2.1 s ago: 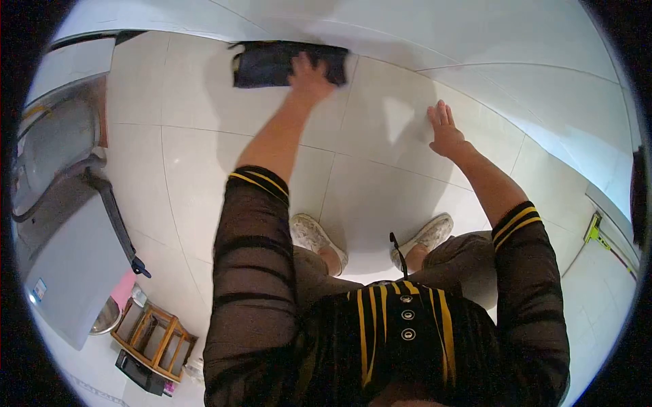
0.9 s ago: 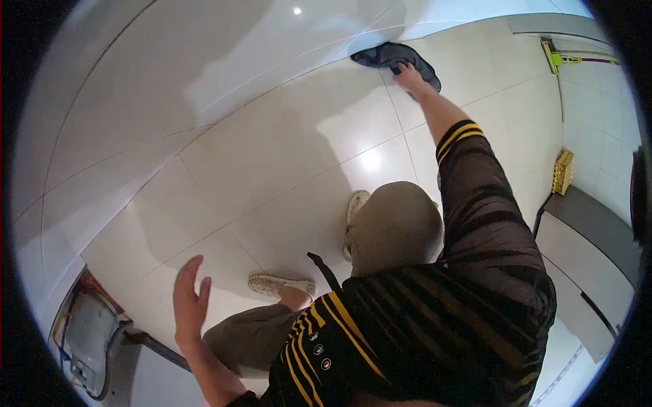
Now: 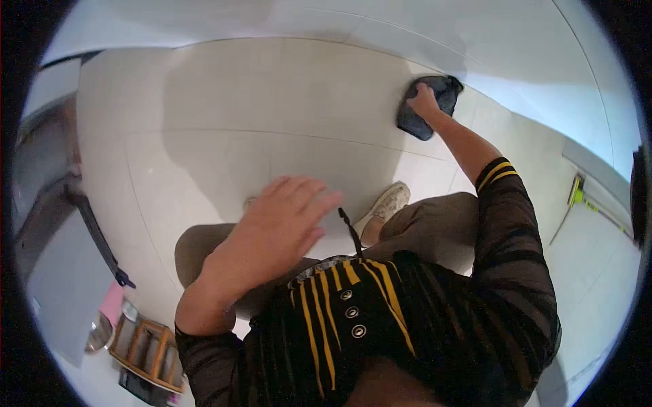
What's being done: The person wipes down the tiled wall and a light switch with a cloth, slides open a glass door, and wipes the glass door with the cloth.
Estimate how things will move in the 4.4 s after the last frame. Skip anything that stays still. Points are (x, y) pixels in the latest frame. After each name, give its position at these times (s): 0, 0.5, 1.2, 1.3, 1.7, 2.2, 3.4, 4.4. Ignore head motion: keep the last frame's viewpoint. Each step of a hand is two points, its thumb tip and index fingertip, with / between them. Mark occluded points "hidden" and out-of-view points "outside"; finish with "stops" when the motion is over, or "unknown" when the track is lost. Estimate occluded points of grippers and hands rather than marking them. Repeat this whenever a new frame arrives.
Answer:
gray and yellow cleaning cloth: (428, 105) (348, 73) (291, 185) (297, 216) (418, 353) hidden hidden hidden
left hand: (312, 226)/(330, 192) (298, 242)/(306, 206) (350, 288)/(352, 271) (345, 283)/(345, 270) (305, 338)/(305, 319) unknown
right hand: (407, 100)/(416, 86) (360, 90)/(354, 87) (280, 166)/(279, 168) (277, 196)/(285, 204) (411, 358)/(396, 322) unknown

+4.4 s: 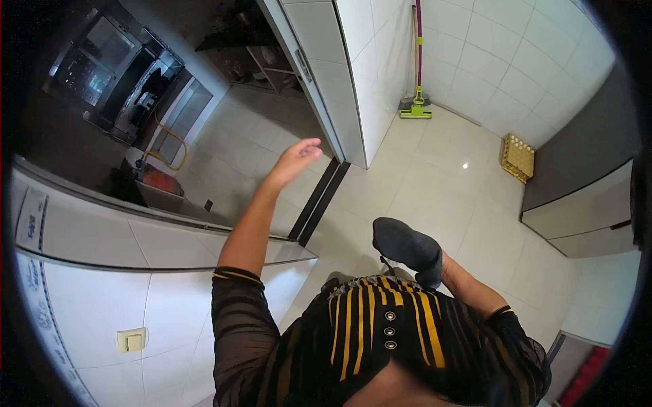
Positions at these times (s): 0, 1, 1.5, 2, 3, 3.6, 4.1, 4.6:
gray and yellow cleaning cloth: (410, 248) (366, 163) (380, 139) (387, 124) (328, 154) hidden hidden hidden
frosted glass sliding door: (305, 69) (297, 58) (276, 65) (239, 95) (221, 81) (210, 98) (191, 114) (89, 50)
left hand: (318, 152)/(318, 142) (295, 52)/(288, 52) (259, 86)/(253, 84) (216, 148)/(210, 157) (221, 158)/(219, 155) (203, 185)/(200, 186) (196, 208)/(193, 207) (132, 158)/(122, 158)
right hand: (405, 244)/(390, 236) (368, 154)/(358, 155) (374, 134)/(363, 140) (376, 122)/(367, 131) (340, 140)/(334, 149) unknown

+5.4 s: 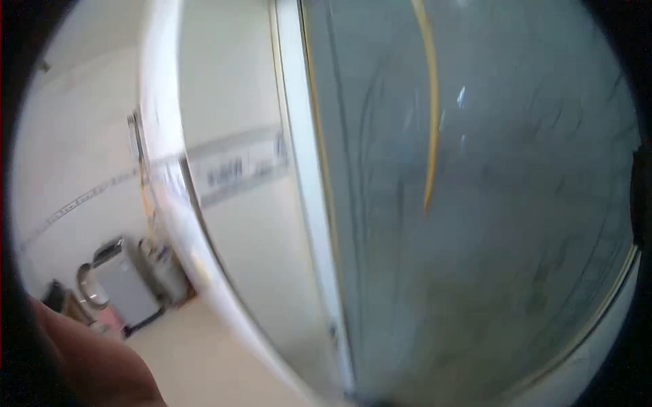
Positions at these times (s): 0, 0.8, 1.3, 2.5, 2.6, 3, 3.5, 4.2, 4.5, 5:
gray and yellow cleaning cloth: hidden (269, 269) (258, 238) (291, 228) (306, 205) (334, 135) (334, 122) (335, 123) (336, 126) (335, 129)
thin gold trim strip: (434, 92) (434, 92) (434, 92) (439, 73) (442, 71) (504, 31) (505, 47) (530, 50) (513, 44) (530, 71)

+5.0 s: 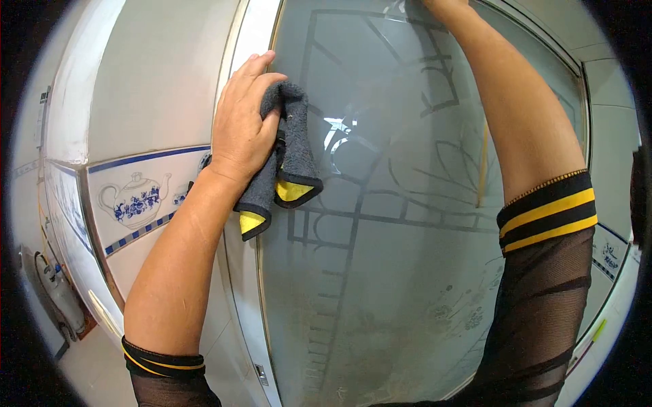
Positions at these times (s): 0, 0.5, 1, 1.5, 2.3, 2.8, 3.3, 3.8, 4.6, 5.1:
thin gold trim strip: (486, 127) (463, 102) (455, 102) (506, 99) (523, 120) (493, 103) (458, 107) (469, 105) (512, 106) (510, 97)
left hand: (268, 104)/(281, 79) (260, 106)/(278, 79) (266, 106)/(277, 83) (262, 110)/(279, 84) stops

